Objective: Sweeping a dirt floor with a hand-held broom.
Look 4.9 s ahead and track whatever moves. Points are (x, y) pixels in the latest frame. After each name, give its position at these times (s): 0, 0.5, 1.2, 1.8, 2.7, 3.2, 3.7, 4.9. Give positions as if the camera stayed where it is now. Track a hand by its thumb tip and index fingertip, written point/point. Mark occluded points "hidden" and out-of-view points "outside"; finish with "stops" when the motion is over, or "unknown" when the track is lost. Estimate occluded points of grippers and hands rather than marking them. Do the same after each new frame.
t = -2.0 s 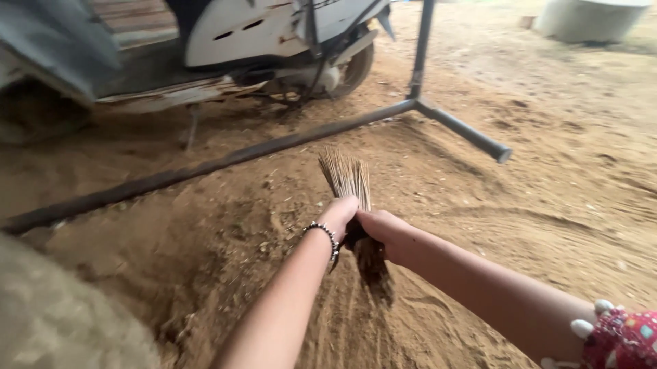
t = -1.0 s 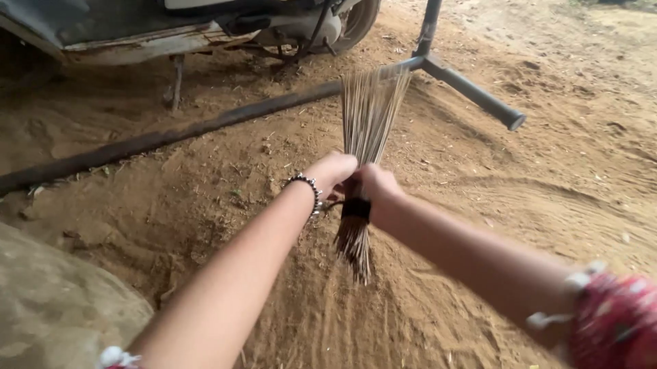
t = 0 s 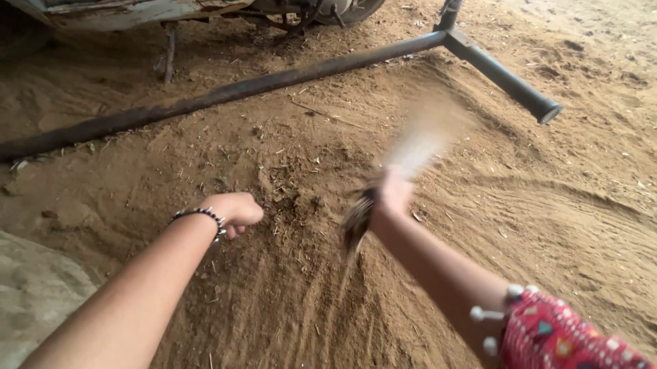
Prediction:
stick hand broom: (396, 174) (339, 185) (335, 192) (468, 193) (444, 187) (569, 241) (601, 219) (459, 211)
left hand: (250, 216)/(243, 221) (325, 188)/(309, 180) (344, 162)/(325, 166) (400, 162)/(377, 148) (419, 168)/(395, 152) (451, 173)/(427, 156) (451, 173)/(426, 158) (463, 181)/(435, 164)
right hand: (384, 174)/(375, 183) (336, 191)/(336, 199) (332, 185)/(336, 200) (454, 191)/(448, 200) (450, 192)/(444, 205) (534, 232)/(526, 243) (595, 217)/(582, 225) (468, 223)/(460, 237)

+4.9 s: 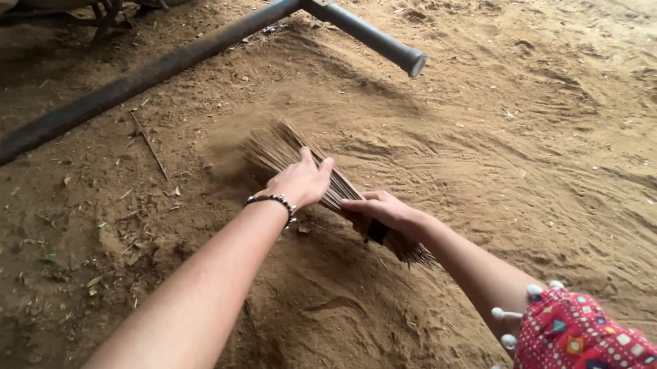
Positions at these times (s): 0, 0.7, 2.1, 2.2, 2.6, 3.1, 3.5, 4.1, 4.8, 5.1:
stick hand broom: (337, 191) (423, 168) (305, 183) (334, 160) (311, 181) (374, 149) (266, 184) (266, 178) (369, 156) (427, 126)
left hand: (328, 159)/(300, 144) (334, 168)/(307, 151) (273, 164)/(245, 149) (268, 164)/(239, 149) (261, 162)/(233, 150) (255, 159)/(229, 153) (252, 165)/(221, 156) (244, 164)/(212, 150) (338, 149)/(322, 147) (330, 145)/(328, 159)
right hand: (346, 203)/(347, 217) (414, 170)/(409, 190) (307, 194)/(309, 211) (331, 168)/(332, 184) (309, 193)/(308, 207) (367, 142)/(358, 152) (266, 191)/(278, 214) (279, 184)/(282, 199) (372, 155)/(371, 172) (425, 121)/(419, 135)

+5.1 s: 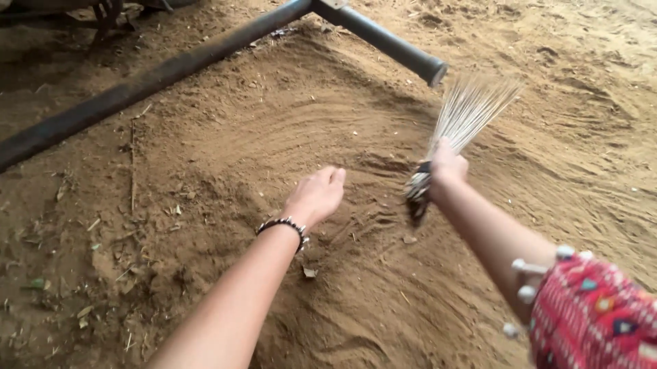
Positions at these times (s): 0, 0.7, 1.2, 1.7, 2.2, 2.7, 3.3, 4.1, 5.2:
stick hand broom: (447, 144) (363, 146) (307, 173) (252, 206) (218, 259) (186, 215) (206, 322) (131, 282) (246, 333)
left hand: (340, 170)/(338, 183) (275, 165)/(273, 184) (201, 190)/(172, 175) (184, 203)/(173, 207) (184, 235)/(171, 256) (211, 232)/(237, 227) (134, 365)/(149, 335) (150, 288)/(146, 309) (223, 357)/(222, 318)
right hand: (445, 138)/(437, 152) (354, 141)/(356, 158) (298, 182)/(302, 202) (257, 219)/(268, 241) (216, 278)/(235, 292) (199, 205)/(214, 202) (287, 154)/(280, 144) (278, 166)/(273, 151) (281, 161)/(271, 140)

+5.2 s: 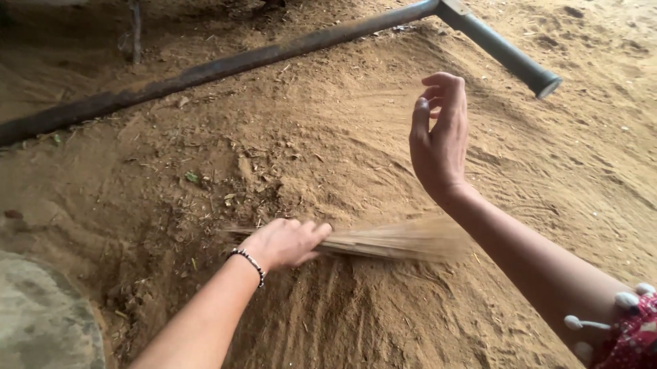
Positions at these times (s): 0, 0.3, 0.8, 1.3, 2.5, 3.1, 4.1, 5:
stick hand broom: (339, 242) (243, 159) (289, 159) (333, 131) (226, 206) (212, 249) (167, 212) (222, 209)
left hand: (320, 253)/(323, 226) (256, 179)/(249, 191) (287, 179)/(273, 170) (359, 132)/(366, 137) (79, 215)/(68, 204) (64, 229)/(60, 228) (5, 256)/outside (21, 256)/outside
right hand: (426, 102)/(428, 83) (427, 105)/(426, 86) (395, 110)/(398, 95) (347, 133)/(357, 141) (218, 214)/(234, 200) (209, 235)/(215, 228) (180, 212)/(196, 207) (273, 190)/(245, 197)

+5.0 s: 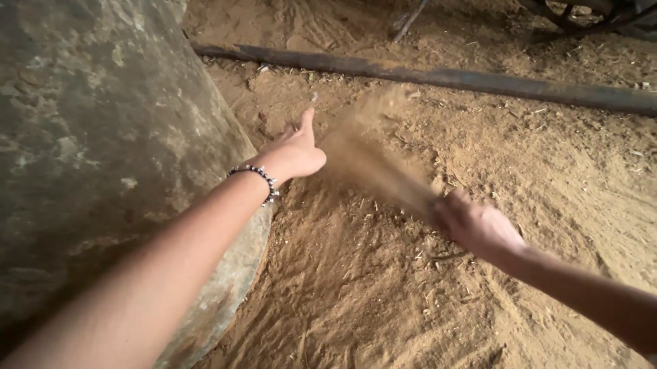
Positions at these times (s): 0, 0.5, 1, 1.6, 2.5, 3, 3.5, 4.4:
stick hand broom: (421, 200) (422, 227) (417, 219) (393, 182) (495, 183) (499, 200) (500, 197) (480, 235)
left hand: (307, 159)/(304, 105) (305, 157)/(302, 103) (299, 155)/(294, 107) (305, 147)/(296, 97) (328, 154)/(324, 105) (333, 156)/(331, 108) (338, 168)/(342, 121) (336, 160)/(333, 109)
right hand: (483, 215)/(450, 203) (469, 210)/(451, 191) (430, 215)/(432, 213) (425, 221)/(395, 206) (508, 192)/(517, 194) (518, 206)/(518, 209) (510, 203)/(514, 214) (501, 262)/(488, 243)

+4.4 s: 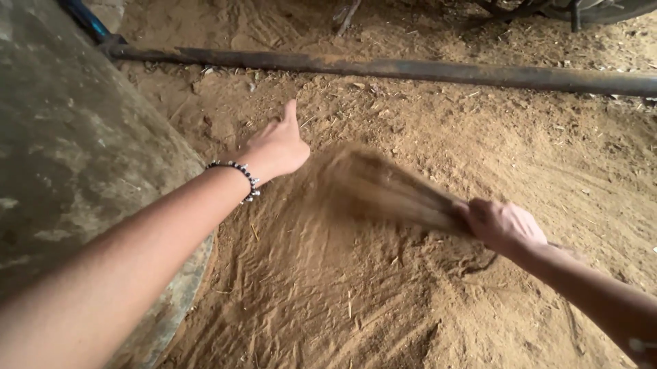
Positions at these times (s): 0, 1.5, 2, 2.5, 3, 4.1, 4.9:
stick hand broom: (441, 212) (460, 195) (420, 213) (411, 189) (355, 93) (392, 196) (413, 190)
left hand: (288, 148)/(282, 97) (292, 137)/(282, 82) (286, 137)/(275, 83) (286, 130)/(272, 79) (349, 104)/(331, 111) (366, 216)/(379, 176) (393, 192)/(400, 171)
right hand: (461, 236)/(449, 219) (484, 201)/(482, 209) (436, 219)/(431, 211) (420, 191)/(425, 195) (364, 89)/(340, 115) (595, 81)/(607, 56) (591, 123)/(600, 100)

